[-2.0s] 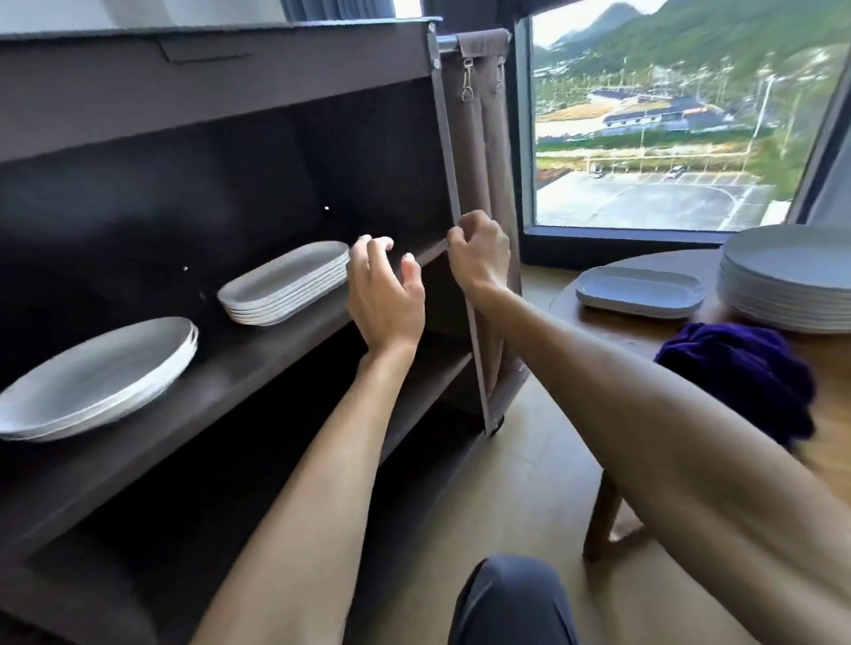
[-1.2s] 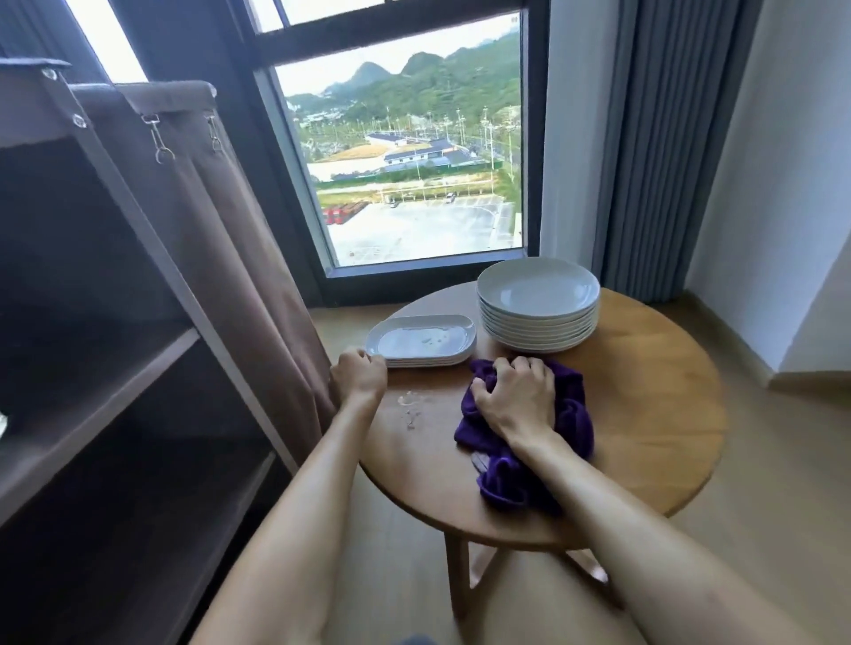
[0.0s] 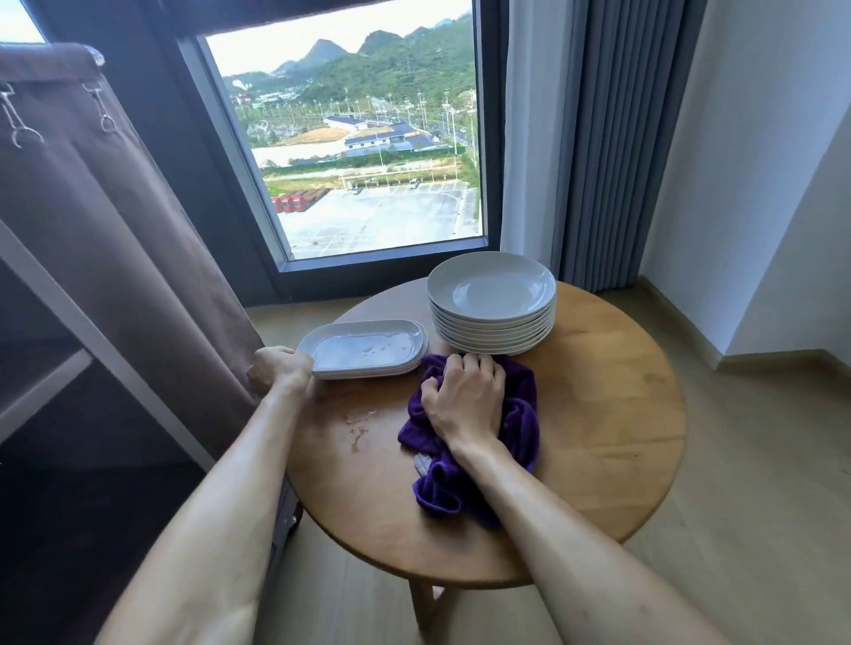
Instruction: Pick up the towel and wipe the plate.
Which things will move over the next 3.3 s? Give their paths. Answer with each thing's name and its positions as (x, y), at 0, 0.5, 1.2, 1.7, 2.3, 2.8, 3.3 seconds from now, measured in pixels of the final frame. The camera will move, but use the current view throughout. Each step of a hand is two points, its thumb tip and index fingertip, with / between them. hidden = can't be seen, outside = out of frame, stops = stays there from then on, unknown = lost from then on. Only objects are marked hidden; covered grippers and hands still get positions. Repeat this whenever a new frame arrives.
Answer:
purple towel: (471, 436) (469, 434) (473, 419) (384, 413) (398, 401) (366, 415) (374, 400)
white oblong plate: (360, 346) (355, 342) (345, 362) (342, 368) (338, 378) (324, 366) (319, 340)
left hand: (304, 363)/(304, 356) (295, 358)/(290, 362) (304, 378)/(323, 365) unknown
right hand: (439, 380)/(453, 379) (439, 377)/(452, 374) (532, 308)/(519, 318) (379, 369)/(439, 354) (411, 347)/(422, 349) (393, 407)/(399, 384) (380, 390)/(393, 374)

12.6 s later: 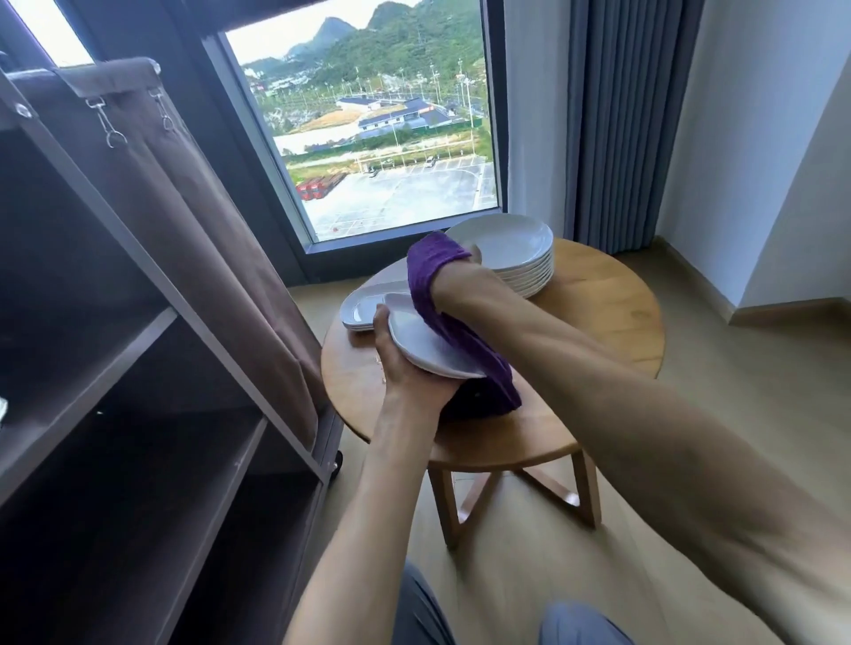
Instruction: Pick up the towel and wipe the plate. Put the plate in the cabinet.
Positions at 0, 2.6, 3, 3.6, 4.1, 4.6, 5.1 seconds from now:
purple towel: (449, 309) (394, 320) (430, 370) (441, 353) (454, 370) (444, 381) (444, 381)
white oblong plate: (433, 338) hidden hidden (399, 297) (363, 285) (370, 314) (248, 325)
right hand: (440, 288)/(432, 302) (364, 277)/(351, 287) (412, 340)/(407, 334) (401, 267)/(381, 252) (476, 315)/(467, 304) (421, 315)/(408, 305) (314, 280)/(306, 287)

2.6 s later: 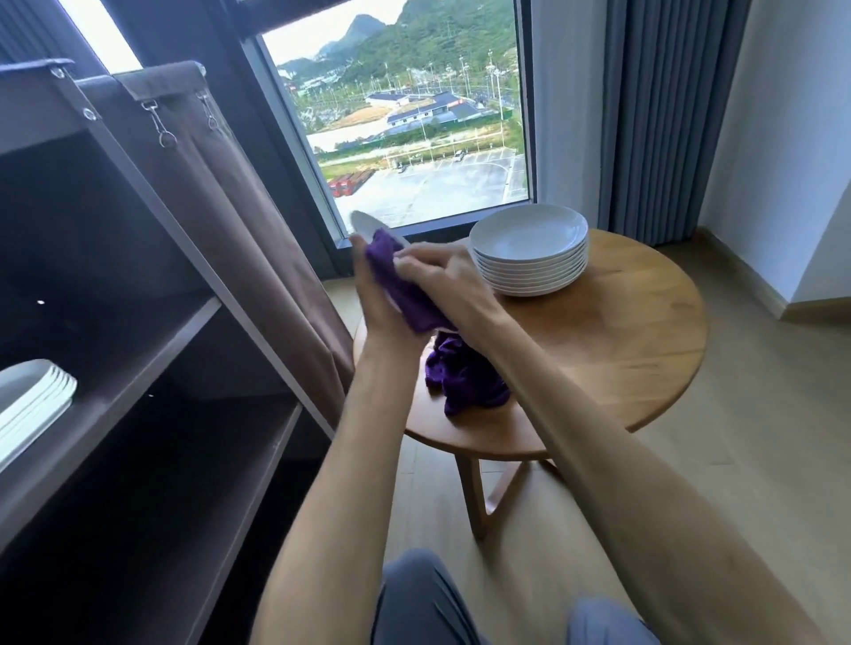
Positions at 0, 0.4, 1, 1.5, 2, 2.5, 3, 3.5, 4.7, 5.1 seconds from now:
purple towel: (425, 309) (460, 359) (472, 341) (484, 361) (474, 371) stops
white oblong plate: hidden hidden (422, 281) (389, 269) (396, 299) (299, 302) (80, 363) outside (6, 407) (1, 412)
right hand: (397, 266)/(385, 276) (443, 329)/(438, 323) (433, 256)/(414, 241) (507, 305)/(498, 294) (452, 304)/(439, 295) (350, 268)/(342, 276) (97, 303)/(93, 339) outside outside/(30, 355) outside/(32, 347)

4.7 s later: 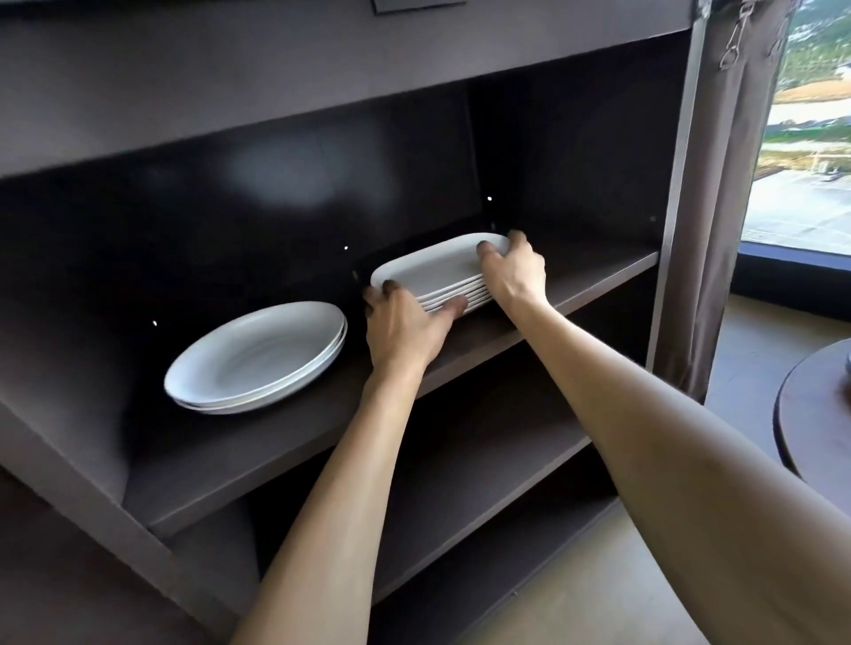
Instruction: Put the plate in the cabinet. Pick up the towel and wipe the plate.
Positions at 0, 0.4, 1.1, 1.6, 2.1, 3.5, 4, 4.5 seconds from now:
left hand: (462, 295)/(395, 289) (461, 302)/(405, 295) (731, 339)/(689, 277) outside outside outside outside outside
right hand: (488, 243)/(505, 239) (493, 231)/(510, 234) outside outside outside outside outside outside

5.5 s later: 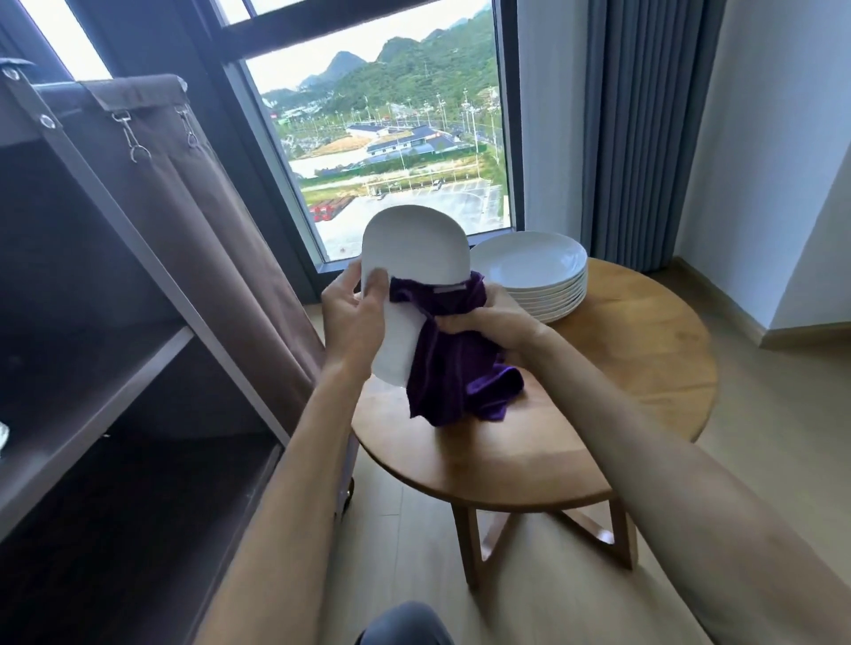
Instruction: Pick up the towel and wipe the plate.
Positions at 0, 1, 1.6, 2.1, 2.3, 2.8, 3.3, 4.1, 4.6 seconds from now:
purple towel: (455, 352) (451, 347) (471, 330) (441, 324) (450, 330) (469, 318) (447, 330) (443, 343) (462, 367)
white oblong plate: (412, 282) (376, 299) (426, 329) (402, 285) (391, 280) (428, 325) (415, 329) (404, 319) (423, 337)
left hand: (380, 268)/(383, 251) (369, 265)/(359, 261) (402, 312)/(412, 323) (382, 302)/(391, 304) (347, 267)/(371, 298) (403, 299)/(415, 316) (377, 317)/(395, 321) (390, 288)/(377, 283) (432, 286)/(406, 325)
right hand: (437, 328)/(433, 308) (422, 305)/(419, 282) (462, 286)/(472, 271) (450, 302)/(469, 290) (446, 303)/(443, 289) (500, 233)/(457, 233) (457, 240)/(473, 277) (409, 237)/(391, 271) (439, 254)/(436, 293)

